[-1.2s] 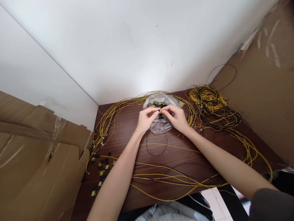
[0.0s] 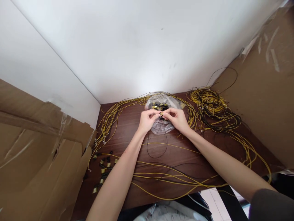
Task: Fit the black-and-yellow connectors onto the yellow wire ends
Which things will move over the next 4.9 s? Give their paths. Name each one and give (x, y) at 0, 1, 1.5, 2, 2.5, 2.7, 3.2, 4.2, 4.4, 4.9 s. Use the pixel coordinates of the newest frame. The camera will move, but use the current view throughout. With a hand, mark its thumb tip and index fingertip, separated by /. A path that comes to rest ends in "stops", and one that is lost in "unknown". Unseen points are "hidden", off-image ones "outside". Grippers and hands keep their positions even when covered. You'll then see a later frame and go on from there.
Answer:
right hand: (162, 113)/(162, 115) (164, 113)/(164, 112) (168, 110)/(165, 110) (167, 113)/(164, 103) (165, 113)/(163, 106) (165, 113)/(163, 107) (170, 109)/(164, 109) (166, 114)/(163, 113) stops

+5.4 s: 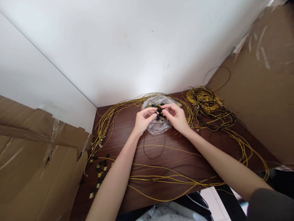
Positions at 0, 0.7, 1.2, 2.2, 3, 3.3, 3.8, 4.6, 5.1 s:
thin black wire: (153, 158) (154, 157) (154, 158) (154, 159) (154, 159) (153, 159) (153, 161) (153, 164) (153, 165)
left hand: (158, 115)/(157, 110) (157, 114)/(156, 110) (157, 114)/(157, 110) (158, 116)/(157, 113) (158, 116)/(157, 113) (159, 116)/(158, 113) (159, 117)/(157, 115) stops
right hand: (163, 111)/(161, 110) (160, 116)/(161, 119) (161, 117)/(162, 120) (163, 112)/(159, 110) (161, 115)/(160, 114) (161, 115)/(160, 115) (160, 116)/(160, 118) (161, 116)/(159, 117) (160, 117)/(159, 119)

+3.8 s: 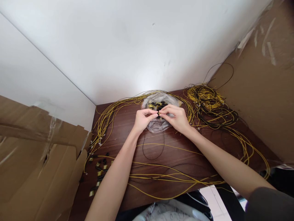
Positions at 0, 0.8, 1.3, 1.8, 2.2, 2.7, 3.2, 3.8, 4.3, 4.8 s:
thin black wire: (153, 160) (153, 162) (153, 163) (153, 164) (153, 162) (154, 155) (154, 151) (154, 152) (157, 156) (156, 155)
black-and-yellow connector: (158, 114) (159, 114) (158, 115) (158, 115) (160, 114) (152, 108) (151, 108) (148, 115) stops
left hand: (159, 115)/(158, 113) (159, 115)/(158, 114) (159, 116)/(157, 115) (159, 117)/(158, 116) (159, 116)/(159, 115) (153, 111)/(154, 104) (149, 112)/(151, 107) (148, 117)/(148, 112) (150, 118)/(150, 114) (150, 118)/(151, 113)
right hand: (161, 114)/(160, 116) (161, 114)/(159, 115) (160, 115)/(159, 117) (159, 116)/(159, 118) (160, 117)/(158, 111) (165, 110)/(162, 108) (166, 109)/(162, 110) (161, 115)/(156, 115) stops

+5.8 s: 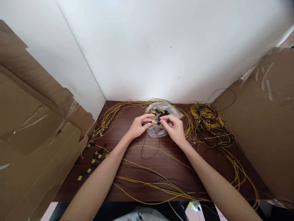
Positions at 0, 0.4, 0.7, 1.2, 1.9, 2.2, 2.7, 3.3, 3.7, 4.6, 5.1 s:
left hand: (153, 124)/(155, 116) (152, 125)/(154, 120) (153, 125)/(154, 122) (154, 125)/(155, 123) (155, 125)/(155, 124) (156, 126)/(156, 124) (155, 126)/(156, 124) (155, 127)/(152, 125) (154, 126)/(152, 124) (155, 127)/(151, 127) (155, 128)/(152, 128)
right hand: (162, 120)/(160, 120) (158, 123)/(156, 122) (158, 123)/(155, 123) (157, 125)/(156, 123) (157, 125)/(156, 124) (157, 125)/(155, 125) (157, 126)/(154, 123) (157, 125)/(154, 123) (157, 125)/(154, 123) (155, 126)/(153, 128) (155, 127)/(154, 128)

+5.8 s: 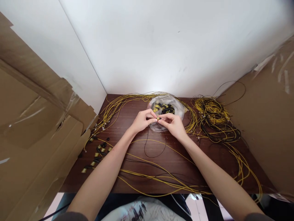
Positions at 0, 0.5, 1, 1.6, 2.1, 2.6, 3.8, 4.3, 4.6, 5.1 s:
thin black wire: (154, 157) (154, 158) (155, 157) (155, 157) (155, 158) (155, 158) (154, 108) (193, 67) (210, 131) (161, 161)
black-and-yellow connector: (158, 118) (159, 118) (159, 118) (159, 118) (159, 118) (159, 118) (141, 102) (101, 90) (93, 115) (98, 144)
left hand: (158, 121)/(156, 119) (158, 120)/(159, 118) (158, 120)/(158, 117) (158, 120)/(158, 117) (158, 120)/(158, 118) (159, 122)/(159, 118) (144, 104)/(142, 97) (105, 89)/(101, 83) (98, 117)/(95, 107) (100, 146)/(101, 139)
right hand: (158, 121)/(157, 118) (160, 119)/(158, 117) (160, 119)/(158, 116) (161, 119)/(160, 117) (160, 120)/(159, 116) (162, 118)/(159, 117) (165, 112)/(159, 113) outside/(278, 78) unknown

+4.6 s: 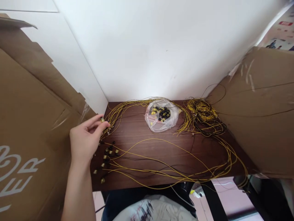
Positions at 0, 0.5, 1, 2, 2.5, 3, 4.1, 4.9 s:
thin black wire: (198, 125) (163, 156) (161, 161) (172, 152) (174, 156) (175, 156) (177, 157) (179, 149)
black-and-yellow connector: (103, 120) (106, 146) hidden hidden hidden hidden hidden hidden
bunch of yellow wires with connectors: (163, 171) (163, 171) (163, 171) (170, 158) (170, 160) (171, 160) (175, 157) (176, 149)
left hand: (108, 122)/(104, 114) (109, 148)/(108, 142) (143, 180)/(142, 149) (138, 160)/(139, 152) (137, 156)/(136, 158) (135, 154)/(134, 158) (143, 156)/(145, 145) (143, 153)/(143, 160)

